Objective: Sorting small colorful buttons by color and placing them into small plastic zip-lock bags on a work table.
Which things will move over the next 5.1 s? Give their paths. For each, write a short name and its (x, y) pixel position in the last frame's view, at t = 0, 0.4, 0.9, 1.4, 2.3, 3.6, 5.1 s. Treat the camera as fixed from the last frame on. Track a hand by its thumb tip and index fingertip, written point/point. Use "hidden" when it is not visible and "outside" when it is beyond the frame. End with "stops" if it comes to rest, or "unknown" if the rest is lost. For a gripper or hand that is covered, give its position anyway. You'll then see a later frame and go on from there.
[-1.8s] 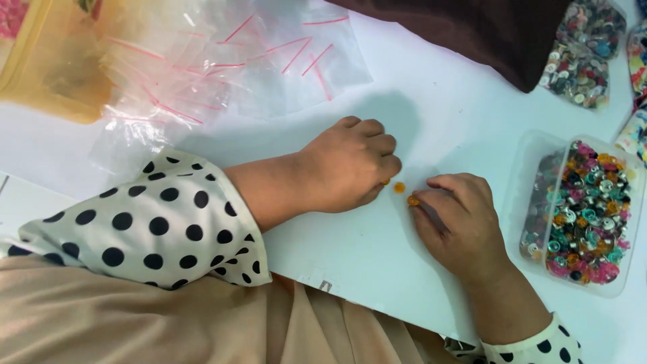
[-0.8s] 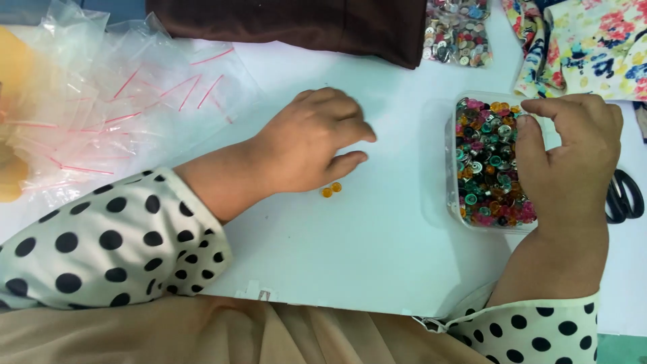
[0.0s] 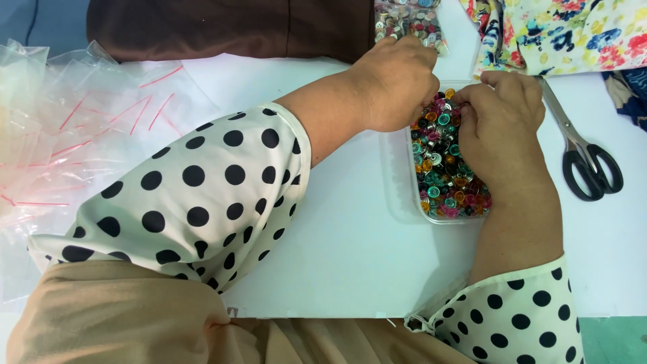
orange button: hidden hidden hidden (308, 148) (269, 198) hidden (267, 193)
left hand: (417, 107)/(419, 107) (422, 112)/(421, 110) (422, 113)/(421, 110) (296, 153)/(303, 144) (245, 201)/(240, 213) (417, 158)/(426, 159) (210, 179)/(214, 193)
right hand: (472, 107)/(458, 100) (438, 122)/(431, 110) (445, 117)/(439, 108) (416, 127)/(425, 114) (262, 214)/(264, 207) (458, 160)/(466, 164) (265, 179)/(264, 176)

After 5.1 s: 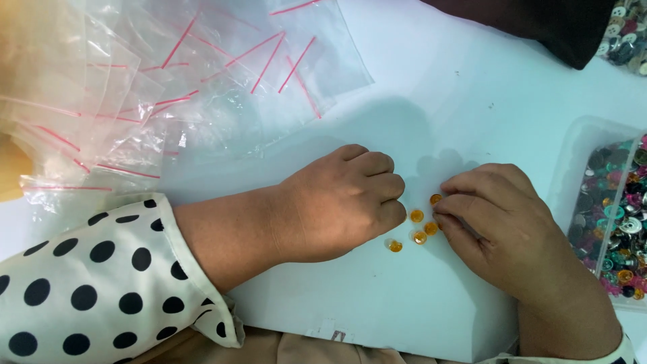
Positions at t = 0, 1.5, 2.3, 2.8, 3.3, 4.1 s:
orange button: hidden hidden hidden outside (435, 173) (434, 204)
left hand: (362, 190)/(370, 214) (613, 240)/(629, 250) (576, 260)/(576, 277) (451, 239)/(437, 244) (380, 174)/(366, 181) (394, 271)/(406, 187)
right hand: (435, 209)/(440, 209) outside outside outside (440, 174)/(439, 166) (431, 243)/(433, 194)

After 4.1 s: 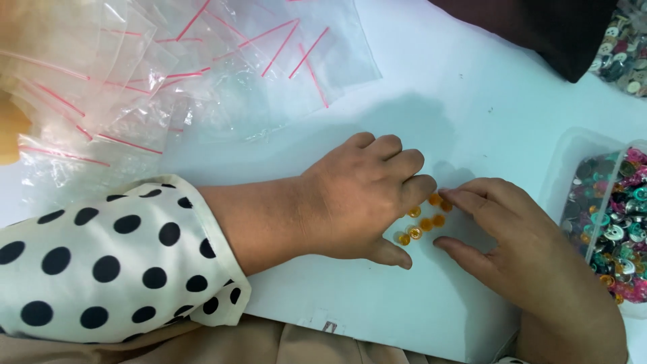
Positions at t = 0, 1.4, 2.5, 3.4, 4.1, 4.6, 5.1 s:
left hand: (403, 269)/(419, 185) (389, 226)/(388, 201) (394, 233)/(400, 203) (383, 236)/(411, 190) outside/(134, 344) (95, 321)/(56, 263) (10, 351)/outside
right hand: (440, 242)/(446, 194) (436, 234)/(425, 205) (420, 242)/(426, 211) (433, 231)/(437, 197) (344, 255)/(341, 238) (93, 262)/(61, 246) (96, 294)/(79, 301)

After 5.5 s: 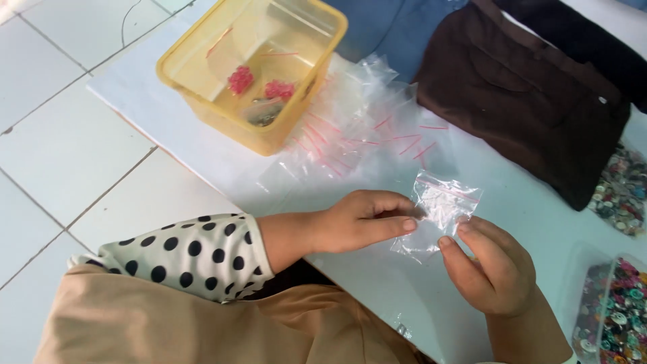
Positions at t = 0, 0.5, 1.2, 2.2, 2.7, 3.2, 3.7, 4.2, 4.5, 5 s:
small clear zip-lock bag: (439, 212) (519, 187) (519, 211) (515, 206) (512, 208) (508, 206) (510, 212) (504, 200) (507, 201) (511, 214)
left hand: (412, 224)/(416, 226) (498, 192)/(499, 189) (497, 204)/(497, 206) (474, 209)/(500, 183) (482, 222)/(521, 182) (483, 225)/(518, 187) (485, 226)/(518, 193) (496, 223)/(516, 189) (497, 222)/(517, 189) (501, 239)/(523, 207)
right hand: (454, 235)/(446, 239) (541, 217)/(551, 208) (494, 226)/(542, 205) (503, 230)/(550, 208) (487, 229)/(560, 197) (490, 232)/(554, 202) (493, 230)/(545, 201) (504, 260)/(507, 246) (496, 274)/(487, 272) (558, 234)/(570, 229)

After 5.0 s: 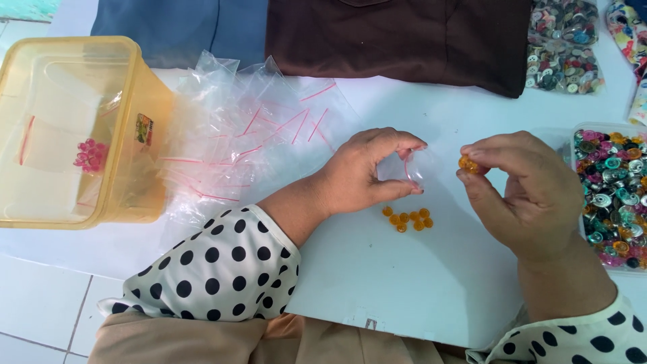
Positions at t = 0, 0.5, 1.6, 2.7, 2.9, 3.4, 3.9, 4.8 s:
small clear zip-lock bag: (406, 167) (386, 137) (413, 187) (402, 155) (415, 177) (374, 118) (387, 139) (385, 138)
left hand: (419, 192)/(422, 148) (401, 148)/(395, 107) (424, 210)/(432, 168) (414, 174)/(413, 129) (426, 201)/(430, 157) (387, 120)/(376, 86) (402, 142)/(395, 107) (404, 147)/(396, 107)
right hand: (465, 165)/(472, 155) (437, 187)/(435, 178) (452, 182)/(466, 174) (450, 177)/(450, 165) (474, 174)/(482, 162) (413, 224)/(405, 199) (409, 222)/(407, 218) (446, 169)/(448, 161)

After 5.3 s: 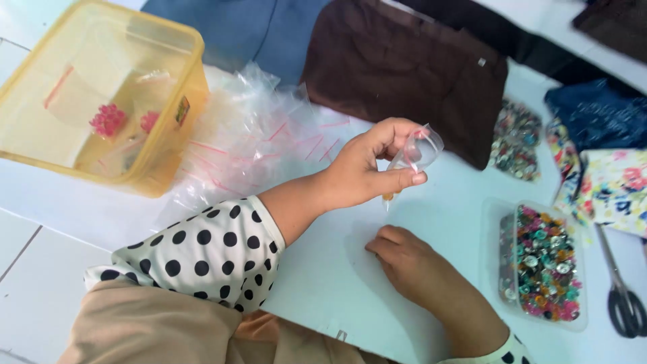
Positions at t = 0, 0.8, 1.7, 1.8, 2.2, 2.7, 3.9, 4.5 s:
small clear zip-lock bag: (410, 162) (461, 186) (457, 104) (458, 107) (502, 77) (515, 87) (482, 144) (483, 125)
bunch of orange buttons: (421, 237) (577, 204) (427, 153) (433, 157) (453, 132) (473, 132) (455, 152) (454, 144)
left hand: (421, 179)/(425, 137) (460, 217)/(496, 168) (467, 72)/(515, 60) (464, 64)/(518, 66) (478, 92)/(498, 65) (478, 148)/(497, 91) (453, 128)/(472, 123) (450, 111)/(466, 110)
right hand: (383, 254)/(367, 251) (580, 197)/(609, 194) (496, 138)/(496, 111) (476, 147)/(463, 118) (484, 130)/(491, 114) (515, 119)/(510, 104) (479, 130)/(508, 106) (500, 120)/(518, 102)

